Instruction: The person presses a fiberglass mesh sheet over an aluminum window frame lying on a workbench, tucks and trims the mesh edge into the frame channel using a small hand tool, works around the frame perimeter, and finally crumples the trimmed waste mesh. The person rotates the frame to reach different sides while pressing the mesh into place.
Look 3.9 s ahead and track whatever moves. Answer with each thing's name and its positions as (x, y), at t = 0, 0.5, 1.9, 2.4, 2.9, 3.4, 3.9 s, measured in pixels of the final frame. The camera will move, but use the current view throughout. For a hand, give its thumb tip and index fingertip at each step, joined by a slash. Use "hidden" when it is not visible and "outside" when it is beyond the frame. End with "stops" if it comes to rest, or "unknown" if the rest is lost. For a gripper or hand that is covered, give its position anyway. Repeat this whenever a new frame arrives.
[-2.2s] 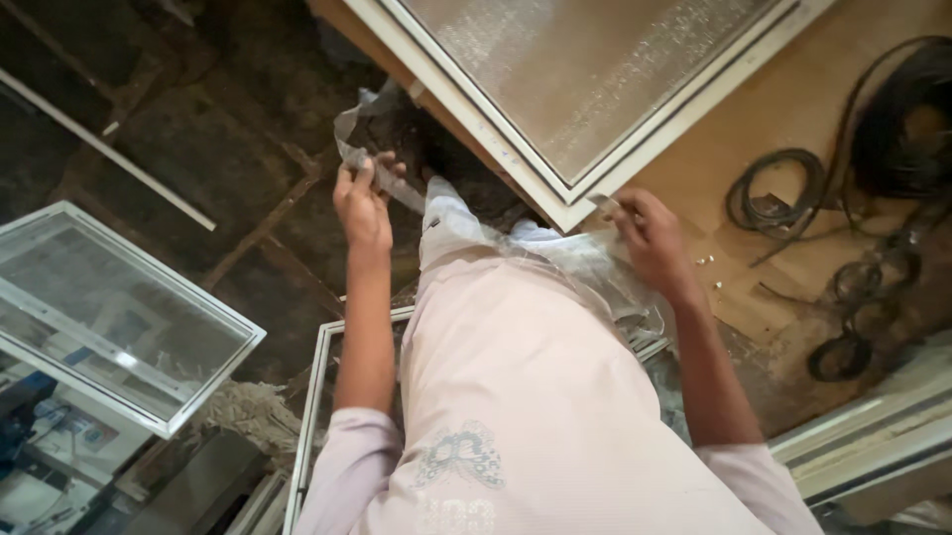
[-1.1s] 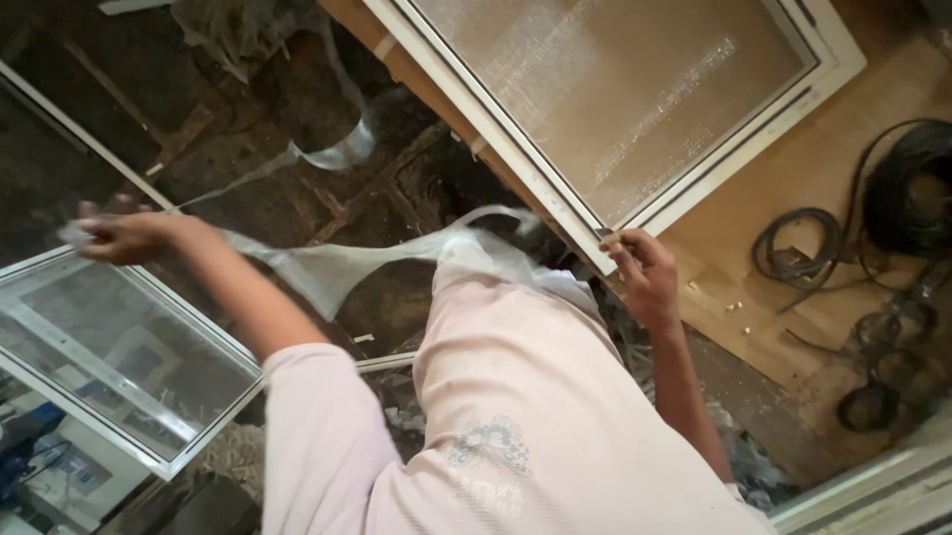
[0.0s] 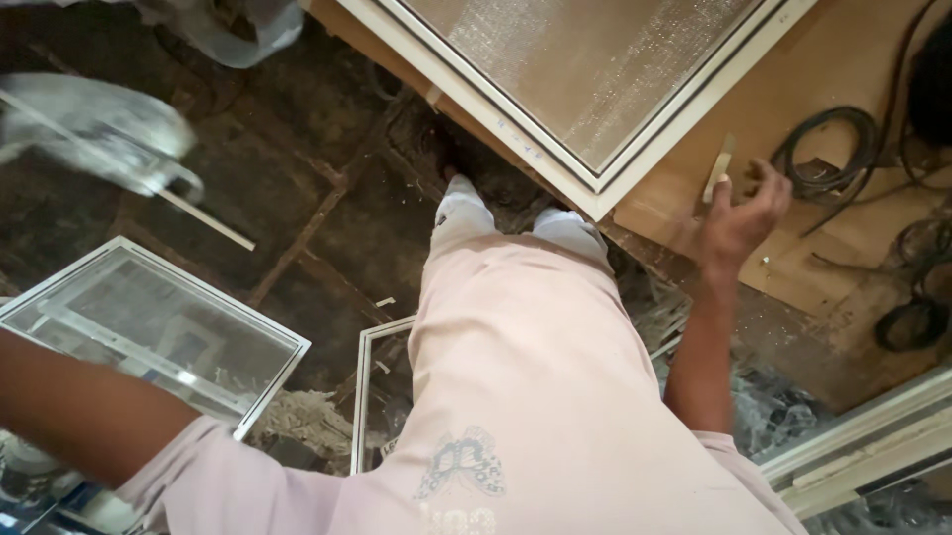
translucent mesh offcut strip: (101, 128) (310, 227) (410, 163) (407, 202) (523, 237) (691, 166) (585, 64)
left hand: (51, 192)/(35, 202) (217, 188)/(182, 183) (444, 249)/(432, 219) (405, 257)/(393, 191) (534, 258)/(534, 164) (506, 227)/(498, 142) (460, 221)/(464, 140)
right hand: (724, 180)/(743, 167) (545, 258)/(543, 241) (541, 268)/(540, 214) (453, 221)/(443, 208) (616, 280)/(615, 240) outside outside

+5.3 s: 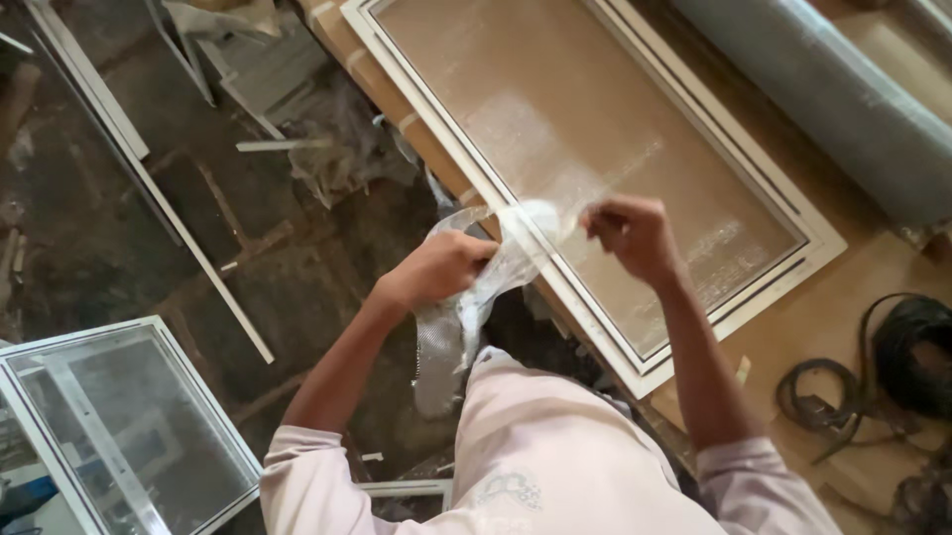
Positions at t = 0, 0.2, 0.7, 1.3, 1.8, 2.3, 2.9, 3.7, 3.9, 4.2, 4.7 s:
translucent mesh offcut strip: (488, 270) (449, 270) (402, 247) (162, 151) (354, 338) (351, 200) (413, 370) (303, 296) (305, 297) (339, 290) (251, 265)
left hand: (477, 265)/(492, 259) (434, 246)/(457, 233) (329, 205)/(361, 204) (142, 154)/(133, 136) (319, 340)/(324, 332) (340, 229)/(333, 219) (397, 356)/(405, 352) (242, 354)/(255, 343) (246, 344)/(255, 334) (287, 318)/(290, 309) (229, 297)/(219, 289)
right hand: (589, 218)/(586, 219) (535, 183)/(536, 181) (440, 180)/(440, 176) (358, 261)/(361, 234) (388, 242)/(368, 219) (399, 284)/(390, 257) (442, 313)/(424, 301) (362, 303)/(342, 300) (364, 311)/(353, 301) (365, 283)/(348, 261) (368, 346)/(351, 337)

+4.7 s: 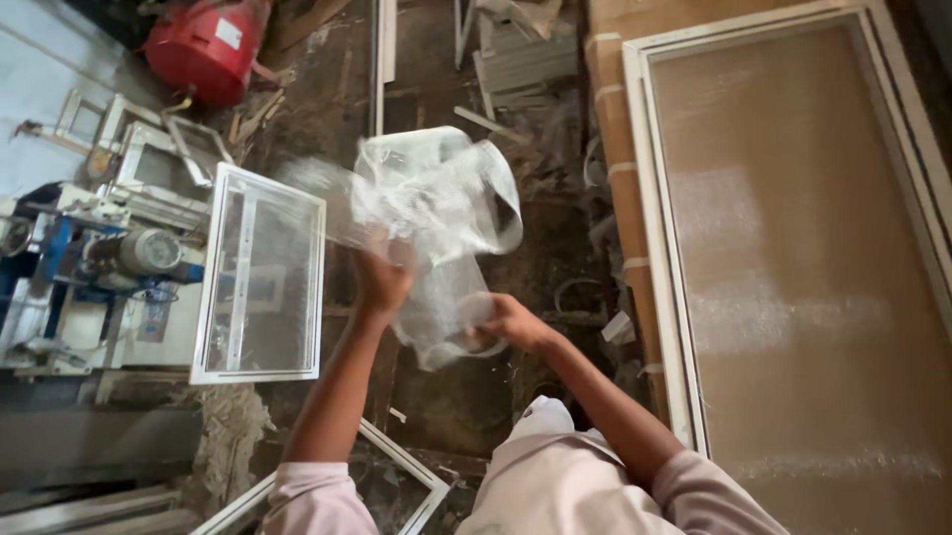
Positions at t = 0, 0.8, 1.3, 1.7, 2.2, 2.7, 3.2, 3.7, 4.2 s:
translucent mesh offcut strip: (431, 215) (532, 336) (511, 377) (466, 335) (454, 369) (528, 369) (462, 303) (461, 281) (470, 313)
left hand: (410, 235)/(407, 225) (500, 351)/(498, 354) (486, 366)/(470, 376) (435, 339)/(418, 347) (441, 352)/(422, 362) (484, 349)/(501, 324) (404, 318)/(408, 305) (416, 321)/(418, 314) (460, 334)/(453, 337)
right hand: (474, 335)/(465, 318) (576, 282)/(554, 285) (529, 335)/(528, 301) (545, 366)/(543, 311) (510, 382)/(497, 344) (491, 347)/(480, 307) (508, 361)/(492, 354) (495, 351)/(493, 331) (519, 315)/(506, 292)

